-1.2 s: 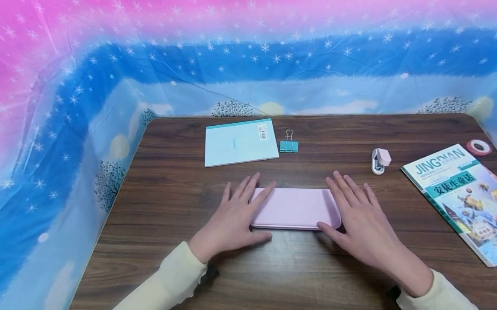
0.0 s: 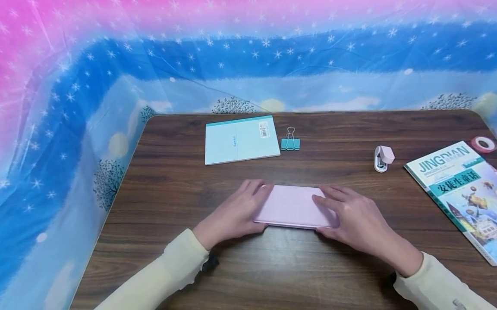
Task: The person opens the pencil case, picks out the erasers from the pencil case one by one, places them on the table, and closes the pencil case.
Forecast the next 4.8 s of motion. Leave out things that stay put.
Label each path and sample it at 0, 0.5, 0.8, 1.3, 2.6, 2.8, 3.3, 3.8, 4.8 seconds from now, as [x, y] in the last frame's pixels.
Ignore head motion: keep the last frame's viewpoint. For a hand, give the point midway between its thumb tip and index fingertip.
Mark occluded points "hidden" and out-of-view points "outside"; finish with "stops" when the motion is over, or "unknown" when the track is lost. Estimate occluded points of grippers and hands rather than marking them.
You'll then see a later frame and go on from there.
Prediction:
pink pencil case: [297, 207] [297, 205] [298, 205] [296, 203] [297, 195] stops
blue-gray eraser: hidden hidden hidden [322, 198] [322, 198] [322, 198] [322, 198] [322, 198] [363, 198]
left hand: [265, 202] [265, 202] [262, 202] [254, 196] stops
right hand: [308, 211] [309, 206] [311, 201] [318, 180] [337, 158] [329, 179] [315, 195] [312, 196] [352, 193]

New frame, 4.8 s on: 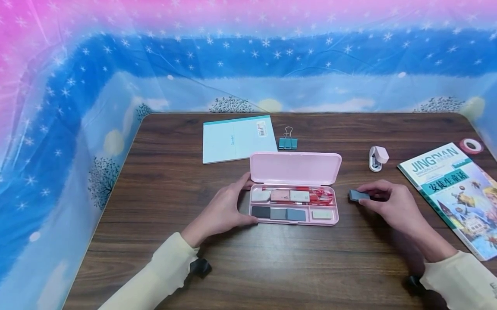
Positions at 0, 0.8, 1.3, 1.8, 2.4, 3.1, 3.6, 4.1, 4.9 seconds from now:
white rectangular eraser: [300, 196] [300, 196] [300, 196] [300, 196] [299, 196] [349, 195] [388, 198] stops
right hand: [348, 192] [354, 193] [331, 188] [294, 193] [291, 195] [339, 191] [376, 194] [375, 195] [308, 186]

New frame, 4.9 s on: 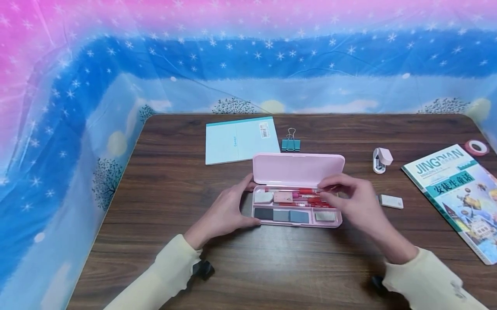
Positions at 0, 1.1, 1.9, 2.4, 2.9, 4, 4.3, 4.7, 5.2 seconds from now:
pink eraser: [283, 197] [283, 197] [309, 197] [385, 211] [396, 218] stops
right hand: [311, 188] [277, 195] [303, 194] [375, 204] [385, 212] [286, 188] [264, 191] [260, 194] [258, 195]

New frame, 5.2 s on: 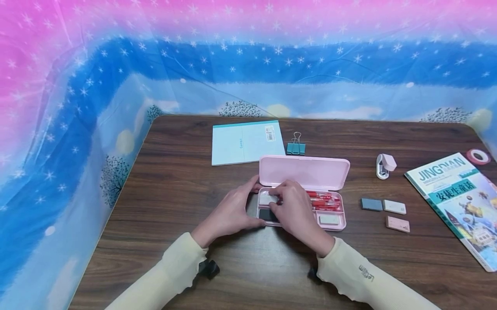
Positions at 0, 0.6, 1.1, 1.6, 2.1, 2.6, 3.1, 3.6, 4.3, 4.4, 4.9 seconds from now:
white rounded eraser: [269, 198] [268, 198] [299, 194] [371, 216] [371, 218] stops
pale green eraser: [329, 220] [329, 220] [329, 220] [329, 220] [329, 220] [329, 220] [329, 220] [329, 220] [327, 220] [327, 220] [376, 218]
right hand: [263, 196] [265, 197] [295, 194] [362, 213] [363, 216] [335, 209] [322, 217] [321, 216] [317, 216] [317, 216] [364, 215]

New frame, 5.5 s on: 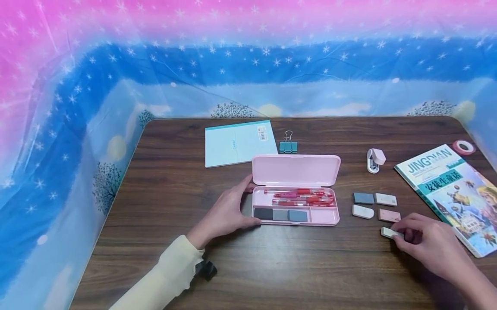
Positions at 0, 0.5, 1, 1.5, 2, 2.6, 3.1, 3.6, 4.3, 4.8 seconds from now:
blue-gray eraser: [298, 215] [298, 215] [298, 215] [298, 217] [298, 217] [298, 218] [333, 213] [365, 229] stops
right hand: [381, 230] [371, 215] [301, 212] [296, 213] [295, 212] [296, 210] [329, 202] [358, 219] [300, 212] [283, 211]

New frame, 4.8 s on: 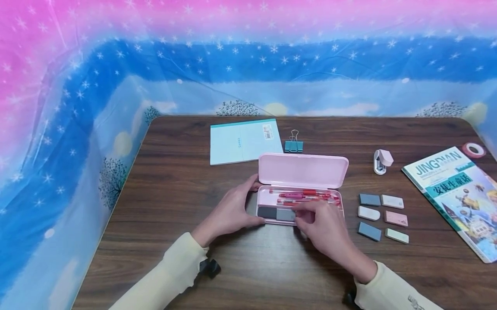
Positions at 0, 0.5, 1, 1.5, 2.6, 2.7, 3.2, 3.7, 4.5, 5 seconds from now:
gray eraser: [286, 214] [286, 214] [288, 215] [352, 218] [396, 251] stops
black eraser: [267, 212] [267, 212] [267, 212] [267, 212] [267, 212] [267, 212] [267, 212] [268, 212] [269, 213] [323, 212]
right hand: [288, 211] [284, 212] [286, 212] [349, 216] [364, 221] [337, 213] [272, 210] [270, 210] [268, 212] [321, 212]

